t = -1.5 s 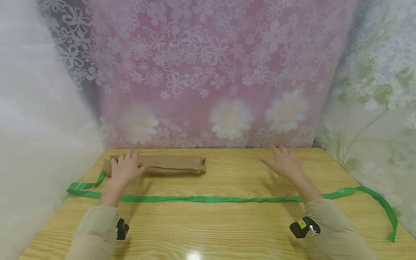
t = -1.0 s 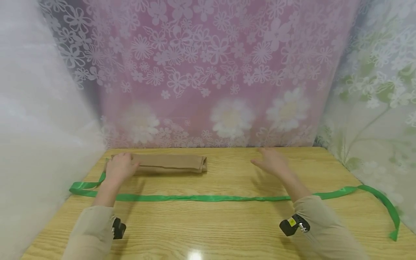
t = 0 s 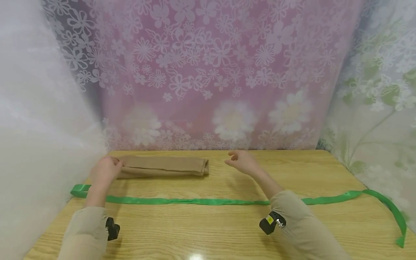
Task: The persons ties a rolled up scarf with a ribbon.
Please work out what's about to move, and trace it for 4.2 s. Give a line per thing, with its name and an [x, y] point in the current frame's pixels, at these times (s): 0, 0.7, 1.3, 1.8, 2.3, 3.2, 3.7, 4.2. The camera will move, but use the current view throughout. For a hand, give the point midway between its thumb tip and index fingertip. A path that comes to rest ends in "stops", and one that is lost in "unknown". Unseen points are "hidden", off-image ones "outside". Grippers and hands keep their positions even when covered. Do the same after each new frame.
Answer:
right hand: [230, 157] [219, 156] [209, 158] [203, 164] [200, 167] stops

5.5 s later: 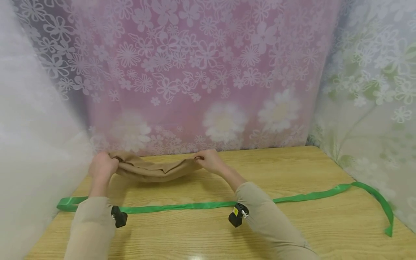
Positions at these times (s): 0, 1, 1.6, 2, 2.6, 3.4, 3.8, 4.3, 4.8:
rolled tan scarf: [156, 171] [170, 168] [178, 171] [185, 173] [194, 174] [207, 171] [215, 170] [221, 173] [228, 177]
left hand: [117, 159] [132, 152] [143, 150] [151, 151] [160, 151] [173, 150] [179, 148] [187, 148] [196, 147]
right hand: [199, 159] [214, 154] [221, 156] [226, 155] [236, 156] [251, 155] [259, 155] [265, 158] [269, 166]

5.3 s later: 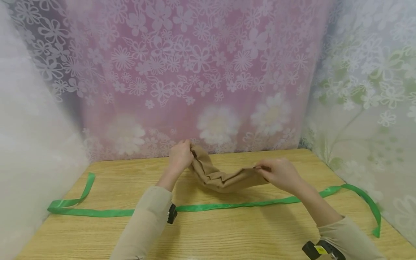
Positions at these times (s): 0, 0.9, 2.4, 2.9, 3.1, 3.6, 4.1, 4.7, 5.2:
rolled tan scarf: [222, 182] [218, 188] [216, 198] [216, 198] [215, 197] [214, 196] [214, 199] [214, 202] [215, 203]
left hand: [196, 148] [203, 147] [210, 152] [208, 151] [209, 151] [207, 156] [206, 164] [205, 169] [205, 171]
right hand: [259, 170] [249, 182] [235, 204] [230, 205] [226, 207] [223, 215] [221, 232] [215, 249] [219, 252]

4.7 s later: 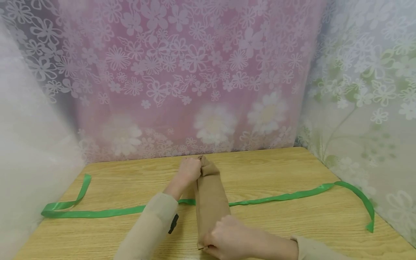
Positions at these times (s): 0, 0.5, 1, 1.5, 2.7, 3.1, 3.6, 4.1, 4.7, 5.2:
left hand: [202, 169] [202, 170] [205, 168] [204, 165] [196, 172] [193, 172] [184, 181] [187, 193] [190, 202] [190, 204]
right hand: [213, 248] [216, 251] [215, 253] [215, 256] [225, 259] [231, 245] [236, 212] [248, 202] stops

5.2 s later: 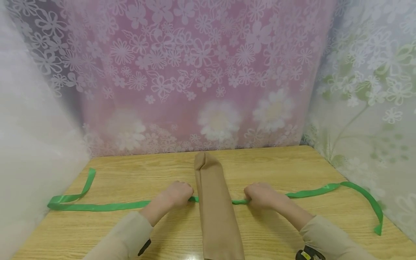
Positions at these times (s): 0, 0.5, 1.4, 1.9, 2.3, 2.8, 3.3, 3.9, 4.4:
left hand: [193, 201] [188, 190] [175, 189] [168, 186] [165, 184] [162, 183] [164, 177] [169, 166] [173, 162]
right hand: [255, 202] [258, 198] [265, 187] [277, 184] [282, 183] [280, 179] [276, 171] [272, 164] [270, 158]

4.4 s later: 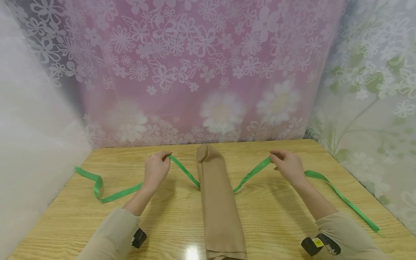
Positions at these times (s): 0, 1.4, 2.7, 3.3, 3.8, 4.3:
left hand: [175, 156] [190, 151] [204, 160] [209, 159] [213, 157] [220, 156]
right hand: [274, 153] [270, 141] [245, 158] [235, 160] [228, 163] [223, 163]

